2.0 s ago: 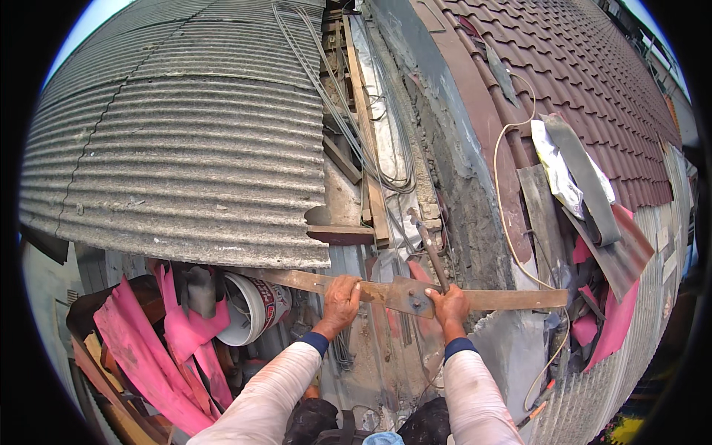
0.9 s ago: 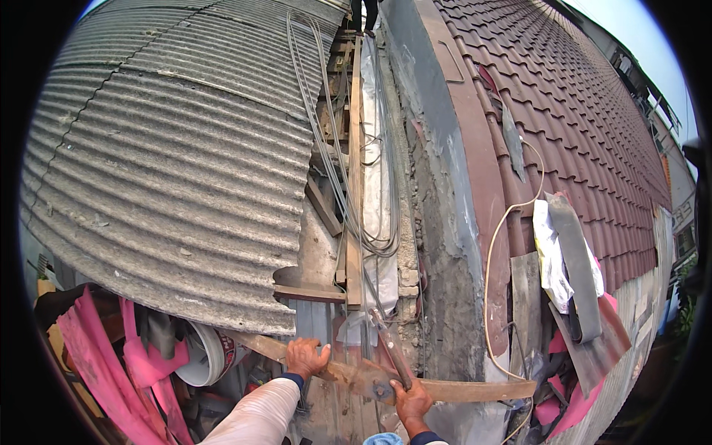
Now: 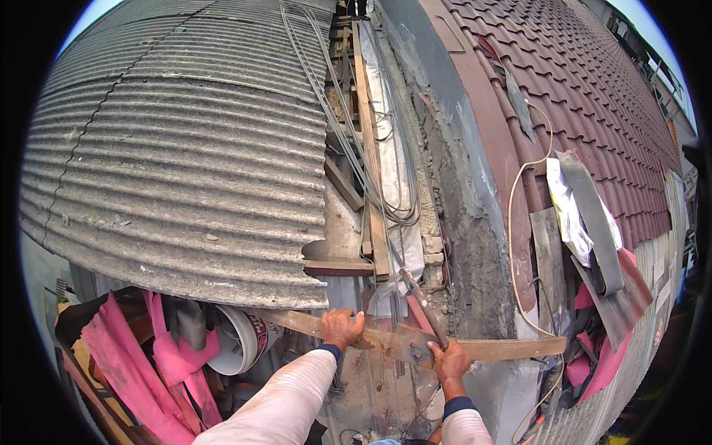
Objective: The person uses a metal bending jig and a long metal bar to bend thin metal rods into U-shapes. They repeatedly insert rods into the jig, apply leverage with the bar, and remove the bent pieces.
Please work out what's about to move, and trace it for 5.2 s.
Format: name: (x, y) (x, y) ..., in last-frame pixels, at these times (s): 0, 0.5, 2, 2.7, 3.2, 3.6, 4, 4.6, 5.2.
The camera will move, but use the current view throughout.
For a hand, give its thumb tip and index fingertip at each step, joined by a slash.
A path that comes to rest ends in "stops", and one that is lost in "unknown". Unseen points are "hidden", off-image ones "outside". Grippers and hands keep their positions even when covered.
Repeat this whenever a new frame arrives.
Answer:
rusty metal bending bar: (428, 314) (472, 295) (475, 295) (474, 294) (471, 296) (472, 299) (472, 298) (474, 294) (494, 283)
left hand: (361, 315)/(351, 317) (356, 312)/(346, 315) (355, 316)/(346, 318) (352, 314)/(343, 317) (354, 316)/(345, 317) (356, 317)/(347, 318) (356, 317)/(347, 319) (356, 315)/(347, 317) (377, 384)/(378, 382)
right hand: (429, 344)/(443, 347) (479, 330)/(486, 331) (489, 330)/(493, 332) (489, 329)/(492, 330) (486, 330)/(490, 331) (487, 329)/(490, 331) (487, 329)/(490, 331) (489, 329)/(492, 330) (498, 316)/(505, 326)

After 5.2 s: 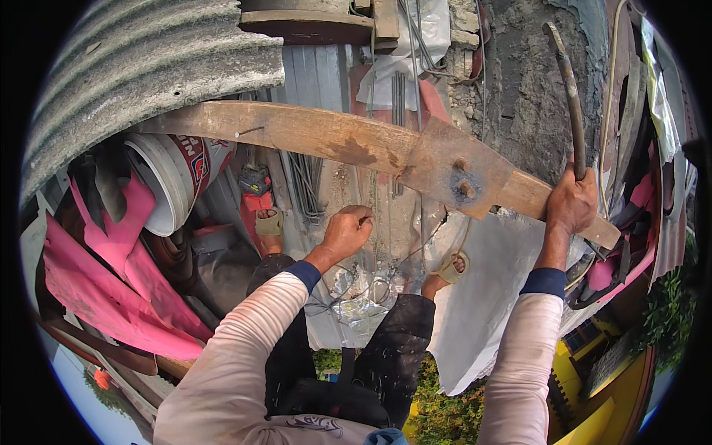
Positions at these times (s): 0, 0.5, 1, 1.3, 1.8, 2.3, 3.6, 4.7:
rusty metal bending bar: (574, 106) (593, 101) (588, 106) (565, 105) (556, 97) (553, 97) (555, 99) (528, 153)
thin gray metal rod: hidden hidden hidden (314, 246) (373, 132) (372, 109) (375, 103) (375, 103)
left hand: (369, 217)/(371, 214) (383, 154)/(382, 153) (372, 162)/(372, 157) (292, 260)/(298, 252) (331, 124)/(363, 115) (329, 99)/(351, 92) (329, 61)/(278, 51) (325, 61)/(282, 49)
right hand: (570, 157)/(573, 177) (583, 158)/(584, 178) (580, 157)/(582, 178) (567, 160)/(571, 177) (561, 163)/(563, 168) (560, 164)/(562, 167) (560, 157)/(563, 165) (579, 123)/(582, 129)

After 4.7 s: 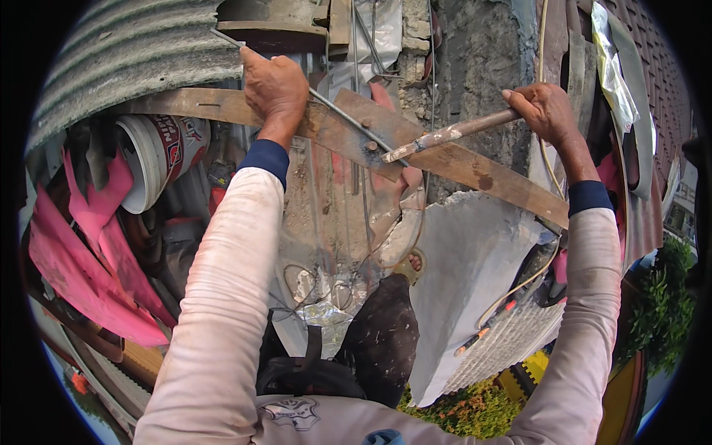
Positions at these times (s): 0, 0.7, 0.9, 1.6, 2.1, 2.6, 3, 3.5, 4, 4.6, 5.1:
rusty metal bending bar: (458, 130) (447, 126) (448, 130) (454, 128) (451, 123) (450, 161) (437, 186) (403, 211) (428, 201) (413, 213) (401, 215)
right hand: (506, 94)/(516, 104) (494, 81)/(502, 87) (495, 89)/(512, 98) (487, 130)/(518, 111) (485, 126)/(521, 108) (483, 172)/(522, 176) (461, 210)/(497, 227) (415, 243)/(436, 280) (447, 238)/(470, 266) (424, 255)/(445, 283) (411, 252)/(428, 286)

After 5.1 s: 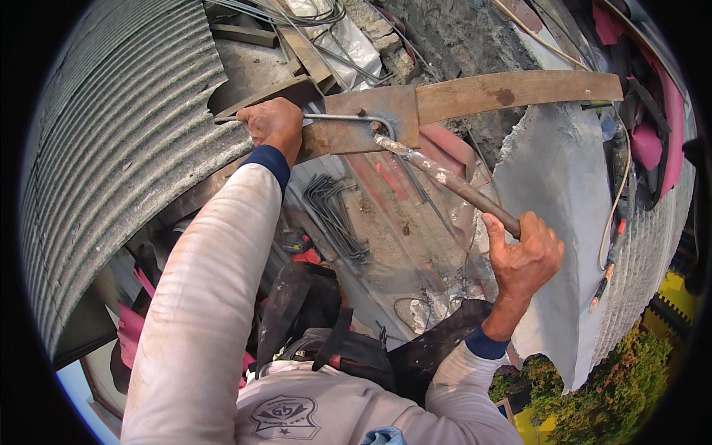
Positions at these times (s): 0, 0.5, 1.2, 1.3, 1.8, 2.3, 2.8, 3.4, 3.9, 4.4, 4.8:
rusty metal bending bar: (452, 181) (465, 142) (405, 52) (412, 48) (463, 34) (450, 19) (457, 15) (451, 14) (449, 17) (449, 10) (431, 25)
thin gray metal rod: (318, 116) (317, 111) (291, 138) (275, 151) (344, 93) (324, 149) (296, 123) (317, 126) (317, 135) stops
left hand: (270, 111)/(249, 121) (276, 105)/(256, 118) (242, 119)/(234, 112) (237, 118)/(231, 103) (332, 110)/(339, 90) (355, 120)/(359, 96) (358, 117)/(377, 101) (362, 109)/(379, 93) (368, 124)/(363, 82) (365, 128)/(355, 118) (362, 132)/(360, 123)
right hand: (481, 213)/(519, 240) (497, 189)/(529, 205) (410, 125)/(432, 137) (407, 123)/(429, 136) (457, 79)/(474, 92) (461, 72)/(482, 79) (473, 69)/(496, 75) (469, 72)/(493, 79) (465, 74)/(488, 84) (460, 78)/(484, 85) (446, 95)/(465, 101)

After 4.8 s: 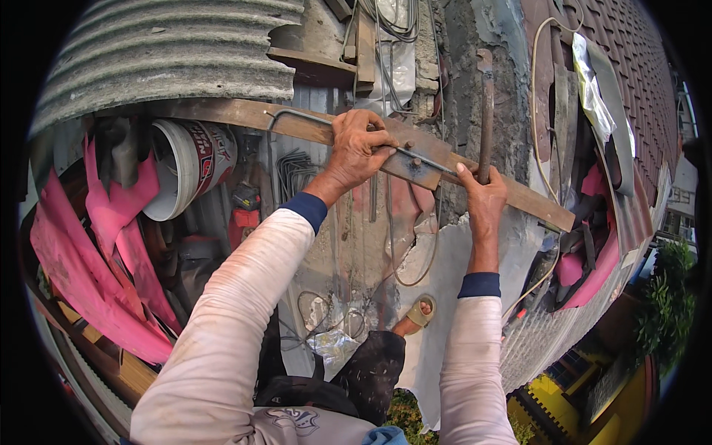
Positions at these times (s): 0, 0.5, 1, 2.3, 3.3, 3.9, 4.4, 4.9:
rusty metal bending bar: (487, 117) (480, 131) (486, 137) (471, 153) (470, 150) (470, 152) (469, 184) (472, 175)
thin gray metal rod: (358, 131) (362, 118) (365, 119) (378, 135) stops
left hand: (391, 153)/(395, 147) (391, 148)/(393, 141) (401, 112)/(390, 117) (399, 112)/(390, 119) (400, 110)/(388, 120) (395, 108)/(384, 113) stops
right hand: (462, 166)/(469, 177) (453, 181)/(459, 193) (453, 182)/(456, 192) (508, 113)/(516, 117) (511, 112)/(521, 120) (499, 149)/(528, 133) (492, 193)/(525, 197) (501, 185)/(532, 187)

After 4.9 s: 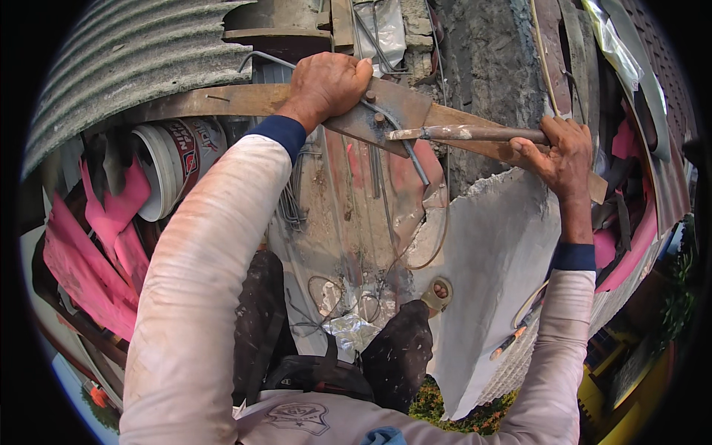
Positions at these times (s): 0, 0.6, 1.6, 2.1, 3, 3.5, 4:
rusty metal bending bar: (471, 132) (470, 138) (436, 191) (435, 196) (454, 42) (453, 40) (467, 36)
thin gray metal rod: (347, 93) (345, 95) (341, 92) (341, 89) (333, 86) (284, 129) (274, 187)
left hand: (364, 62)/(355, 74) (365, 65)/(352, 78) (369, 63)/(344, 78) (375, 69)/(355, 83) (378, 65)/(368, 67) (372, 112)/(337, 118) (270, 184)/(283, 200)
right hand: (509, 144)/(551, 145) (509, 145)/(550, 144) (456, 224)/(488, 256) (449, 236)/(474, 270) (420, 109)/(452, 126) (422, 106)/(454, 124) (447, 105)/(474, 125)

